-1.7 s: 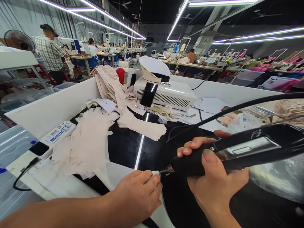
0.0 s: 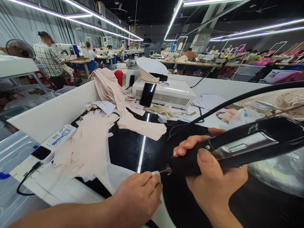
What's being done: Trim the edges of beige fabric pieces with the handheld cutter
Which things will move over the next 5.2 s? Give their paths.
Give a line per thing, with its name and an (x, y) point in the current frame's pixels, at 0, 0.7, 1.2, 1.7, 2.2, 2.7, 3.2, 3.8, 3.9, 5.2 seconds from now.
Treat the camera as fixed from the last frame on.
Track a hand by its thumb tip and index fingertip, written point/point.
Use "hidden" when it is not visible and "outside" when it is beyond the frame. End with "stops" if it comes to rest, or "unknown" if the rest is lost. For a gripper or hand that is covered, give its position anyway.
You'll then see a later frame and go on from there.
black handheld electric cutter: (239, 146) (233, 146) (233, 144) (230, 144) (227, 146) (229, 145) outside outside (303, 192) outside
beige fabric piece: (138, 187) (137, 187) (137, 187) (137, 187) (137, 188) (139, 189) (131, 172) (127, 170) stops
left hand: (162, 193)/(160, 182) (162, 193)/(160, 182) (161, 193)/(160, 181) (163, 192)/(159, 183) (162, 191)/(159, 183) (160, 189)/(158, 182) (149, 183)/(154, 179) (164, 212)/(160, 193) (164, 210)/(161, 193) (166, 207)/(163, 194)
right hand: (192, 140)/(207, 131) (190, 141)/(205, 132) (184, 137)/(202, 132) (184, 138)/(202, 131) (184, 140)/(200, 132) (185, 137)/(201, 131) (236, 182)/(257, 156) (234, 176)/(247, 155) (229, 175)/(245, 154) (229, 180)/(238, 163)

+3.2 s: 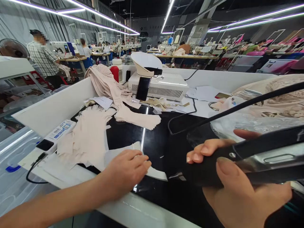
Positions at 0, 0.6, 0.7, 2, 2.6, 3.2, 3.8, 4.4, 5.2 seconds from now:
black handheld electric cutter: (257, 161) (253, 150) (252, 149) (253, 156) (250, 158) (241, 145) (239, 148) (232, 150) (240, 153)
left hand: (145, 166)/(150, 163) (159, 191)/(156, 176) (159, 189)/(156, 175) (161, 186)/(158, 176) (144, 169)/(148, 172) (150, 175)/(151, 177) (148, 174)/(150, 175) (150, 170)/(149, 173) (149, 170)/(150, 172)
right hand: (206, 148)/(227, 130) (205, 144)/(220, 130) (202, 144)/(218, 129) (201, 147)/(213, 137) (199, 148)/(212, 137) (190, 139)/(207, 129) (189, 139)/(208, 131) (187, 144)/(201, 134) (189, 144)/(204, 135)

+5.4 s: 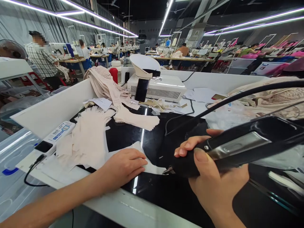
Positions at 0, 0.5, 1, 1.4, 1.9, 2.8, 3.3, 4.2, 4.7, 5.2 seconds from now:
black handheld electric cutter: (235, 146) (227, 136) (210, 131) (207, 131) (209, 129) (205, 134) (208, 142) (219, 151) (211, 145) (204, 140)
beige fabric piece: (132, 155) (140, 176) (135, 174) (135, 175) (134, 176) (135, 176) (136, 176) (141, 167) (139, 169) (139, 170)
left hand: (145, 166)/(146, 165) (137, 171)/(135, 182) (149, 174)/(153, 157) (149, 175)/(154, 153) (147, 176)/(153, 161) (148, 176)/(151, 161) (148, 173)/(153, 158) (136, 156)/(147, 156) stops
right hand: (190, 142)/(204, 133) (188, 132)/(202, 126) (178, 128)/(193, 122) (176, 128)/(190, 123) (176, 128)/(188, 121) (170, 132)/(187, 126) (170, 138)/(184, 130) (178, 142)/(191, 133) unknown

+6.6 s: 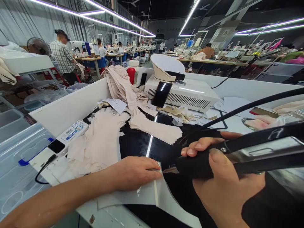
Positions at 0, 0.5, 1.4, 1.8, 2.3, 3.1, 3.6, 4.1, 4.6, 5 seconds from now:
black handheld electric cutter: (247, 152) (251, 158) (258, 166) (265, 171) (280, 183) (296, 224) (275, 198) (272, 187) (262, 172) outside
beige fabric piece: (152, 192) (151, 190) (152, 192) (152, 192) (149, 190) (140, 177) (141, 179) (142, 182) (148, 186) (141, 184)
left hand: (150, 174)/(159, 177) (149, 174)/(156, 176) (150, 184)/(158, 188) (149, 185)/(157, 190) (149, 184)/(155, 189) (150, 195)/(159, 200) (152, 197)/(160, 202) (156, 201)/(163, 206) (161, 198)/(164, 192) (160, 182)/(155, 184)
right hand: (200, 138)/(219, 135) (203, 146)/(222, 142) (213, 157)/(230, 149) (216, 160)/(235, 153) (225, 170)/(253, 166) (253, 205)/(273, 190) (216, 176)/(245, 173) (214, 170)/(237, 164) (219, 165)/(232, 154) unknown

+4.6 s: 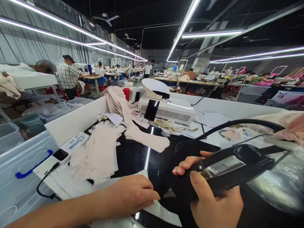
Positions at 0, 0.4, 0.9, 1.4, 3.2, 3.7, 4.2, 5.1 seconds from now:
black handheld electric cutter: (223, 170) (249, 169) stops
beige fabric piece: (143, 196) (136, 195) (150, 151) (148, 138) stops
beige fabric piece: hidden hidden hidden hidden (123, 152) (141, 167) (135, 179) (147, 172)
left hand: (154, 204)/(157, 200) (153, 190)/(148, 192) (147, 126)/(150, 124) (140, 127)/(137, 124) (127, 146)/(116, 143) (146, 162)/(132, 159) (157, 162)/(131, 166) (145, 179)/(140, 171)

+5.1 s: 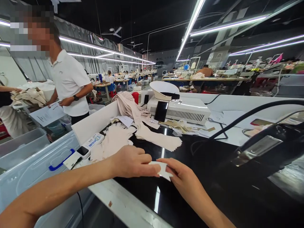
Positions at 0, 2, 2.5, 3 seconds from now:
black handheld electric cutter: (259, 151) (259, 151) (247, 170) (235, 191)
beige fabric piece: (159, 170) (158, 180) stops
left hand: (158, 175)/(152, 169) (153, 203)/(160, 198) (170, 221)/(164, 212) (173, 211)/(169, 213)

